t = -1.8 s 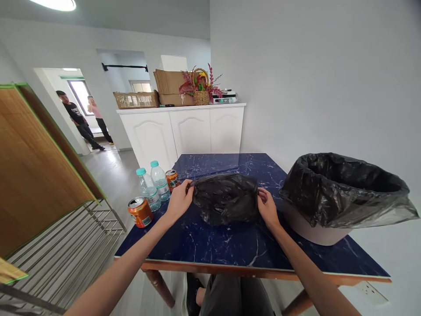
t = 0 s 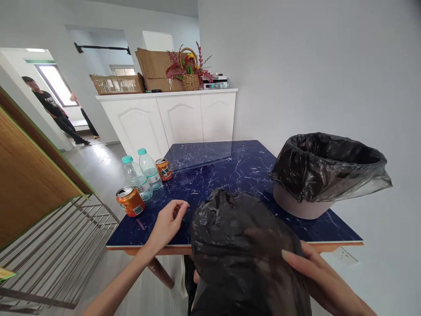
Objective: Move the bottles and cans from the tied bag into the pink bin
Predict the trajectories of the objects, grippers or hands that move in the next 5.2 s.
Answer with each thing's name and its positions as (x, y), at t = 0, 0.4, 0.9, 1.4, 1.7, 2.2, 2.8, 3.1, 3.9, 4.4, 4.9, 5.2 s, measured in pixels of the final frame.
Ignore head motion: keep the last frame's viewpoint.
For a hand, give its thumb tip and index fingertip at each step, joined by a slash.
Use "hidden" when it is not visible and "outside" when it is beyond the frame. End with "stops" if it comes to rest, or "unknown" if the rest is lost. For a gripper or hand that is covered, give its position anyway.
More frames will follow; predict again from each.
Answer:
black plastic bag: (247, 259) (252, 254) (215, 210) (201, 220) (219, 234) (223, 207) (213, 210) (216, 207) (234, 210) (214, 217) (217, 217) (248, 211)
left hand: (187, 204)/(188, 209) (224, 208)/(214, 211) (207, 179)/(201, 174) (188, 135)/(189, 145) (184, 157)/(186, 165) (197, 180)/(194, 176) (193, 205)/(195, 190) (199, 206)/(195, 195) (197, 221)/(201, 201) (187, 223)/(192, 202) (187, 240)/(191, 227) (195, 209)/(196, 209)
right hand: (281, 250)/(260, 243) (296, 266)/(284, 260) (276, 230)/(278, 197) (252, 209)/(248, 214) (285, 192)/(285, 182) (195, 297)/(183, 231) (215, 282)/(186, 254) (211, 268)/(196, 242) (199, 219)/(202, 203) (236, 228)/(234, 206) (270, 231)/(260, 227) (276, 206)/(281, 182)

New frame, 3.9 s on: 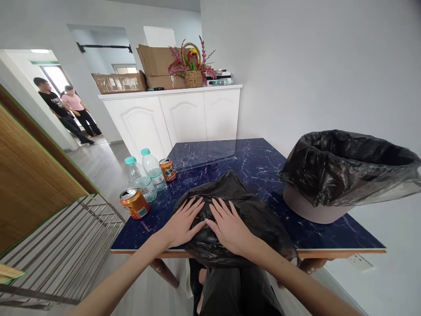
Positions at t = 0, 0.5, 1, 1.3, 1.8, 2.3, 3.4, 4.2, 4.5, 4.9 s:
black plastic bag: (243, 213) (220, 219) (223, 220) (255, 215) (229, 204) (223, 203) (243, 206) (239, 214) (241, 209) (248, 215)
left hand: (204, 224)/(207, 203) (194, 226)/(199, 204) (194, 245)/(198, 231) (202, 212)/(203, 212) (212, 219)/(217, 204) (195, 209)/(187, 194) (231, 224)/(236, 210) (228, 224)/(231, 206) (220, 237)/(224, 210) (222, 209)/(222, 209)
right hand: (207, 223)/(209, 205) (246, 233)/(242, 208) (284, 237)/(272, 232) (297, 213)/(302, 186) (227, 207)/(228, 191) (244, 200)/(245, 188) (240, 196)/(237, 186) (232, 211)/(229, 194) (241, 248)/(227, 233) (263, 220)/(261, 200)

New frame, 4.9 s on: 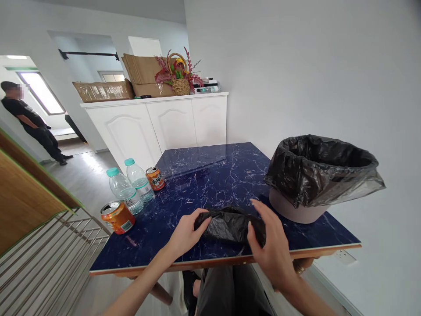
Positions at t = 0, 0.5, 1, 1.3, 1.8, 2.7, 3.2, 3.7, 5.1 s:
black plastic bag: (229, 226) (238, 217) (231, 214) (219, 216) (223, 190) (252, 169) stops
left hand: (209, 219)/(210, 219) (220, 220)/(227, 206) (216, 222)/(221, 206) (198, 196)/(202, 193) (196, 196)/(197, 192) (198, 196)/(200, 191) (198, 196)/(200, 191) (197, 195)/(199, 191) (191, 187)/(191, 190)
right hand: (248, 228)/(245, 208) (218, 231)/(215, 213) (219, 226)/(216, 211) (215, 253)/(212, 231) (219, 206)/(225, 196) (241, 177)/(252, 173) (244, 175)/(256, 172) (235, 203)/(240, 189) (246, 215)/(244, 202)

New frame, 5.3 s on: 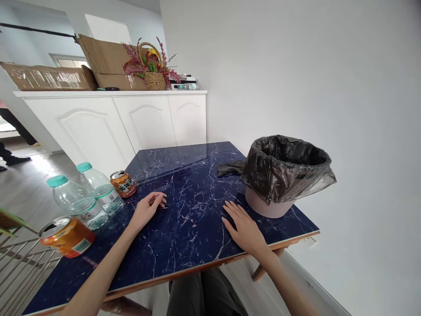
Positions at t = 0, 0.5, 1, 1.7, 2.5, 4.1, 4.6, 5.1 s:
pink bin: (275, 188) (275, 188) (275, 188) (275, 188) (238, 186) (191, 203) stops
black bin liner: (286, 169) (286, 169) (286, 169) (286, 169) (240, 171) (188, 186) stops
clear bottle with teal cap: (101, 190) (101, 190) (101, 190) (101, 190) (101, 190) (101, 190) (126, 180) (165, 165)
left hand: (164, 195)/(165, 197) (167, 196)/(167, 199) (173, 202)/(174, 201) (174, 204)/(175, 204) (173, 205)/(174, 205) (100, 169)/(91, 164) unknown
right hand: (224, 219)/(222, 205) (225, 219)/(222, 206) (226, 218)/(222, 206) (258, 202)/(247, 182) (242, 176)/(248, 176) (247, 210)/(239, 211) stops

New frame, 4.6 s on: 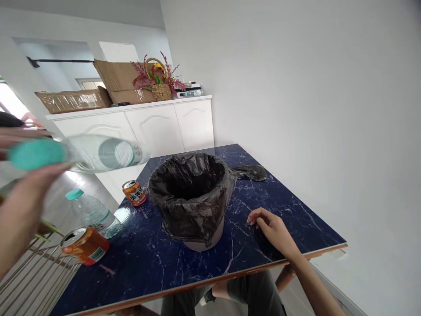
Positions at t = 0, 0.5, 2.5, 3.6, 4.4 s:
clear bottle with teal cap: (134, 191) (169, 177) (176, 199) stops
clear bottle with teal cap: (93, 214) hidden (172, 170) (203, 195) (203, 195)
orange soda can: (135, 193) (135, 193) (135, 193) (139, 195) (190, 194)

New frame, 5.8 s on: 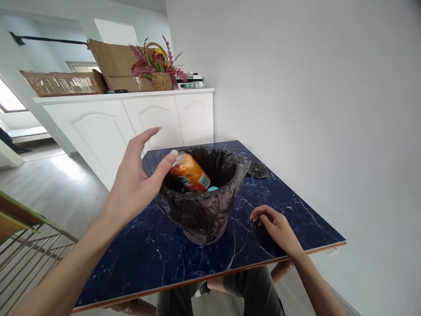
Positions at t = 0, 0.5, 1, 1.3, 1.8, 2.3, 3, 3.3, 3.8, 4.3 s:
black bin liner: (203, 193) (203, 193) (203, 193) (203, 193) (203, 193) (203, 193) (196, 185) (190, 169) (192, 178) (199, 192)
orange soda can: (191, 172) (215, 178) (215, 178) (215, 178) (215, 178) (215, 178) (215, 178) (215, 178) (215, 178) hidden
left hand: (175, 157)/(161, 130) (152, 193)/(148, 204) (156, 210)/(152, 215) (157, 211)/(153, 215) (157, 210)/(153, 216) (159, 209)/(154, 216) (150, 169)/(150, 172) (113, 126)/(98, 136) (73, 179)/(37, 189) (175, 231)/(175, 203)
right hand: (260, 216)/(253, 216) (260, 216)/(252, 216) (258, 215)/(252, 215) (258, 215)/(251, 215) (258, 215)/(251, 215) (245, 199)/(240, 200) (240, 145)/(248, 155) (256, 123)/(263, 134) (307, 169)/(312, 182) (236, 221)/(236, 195)

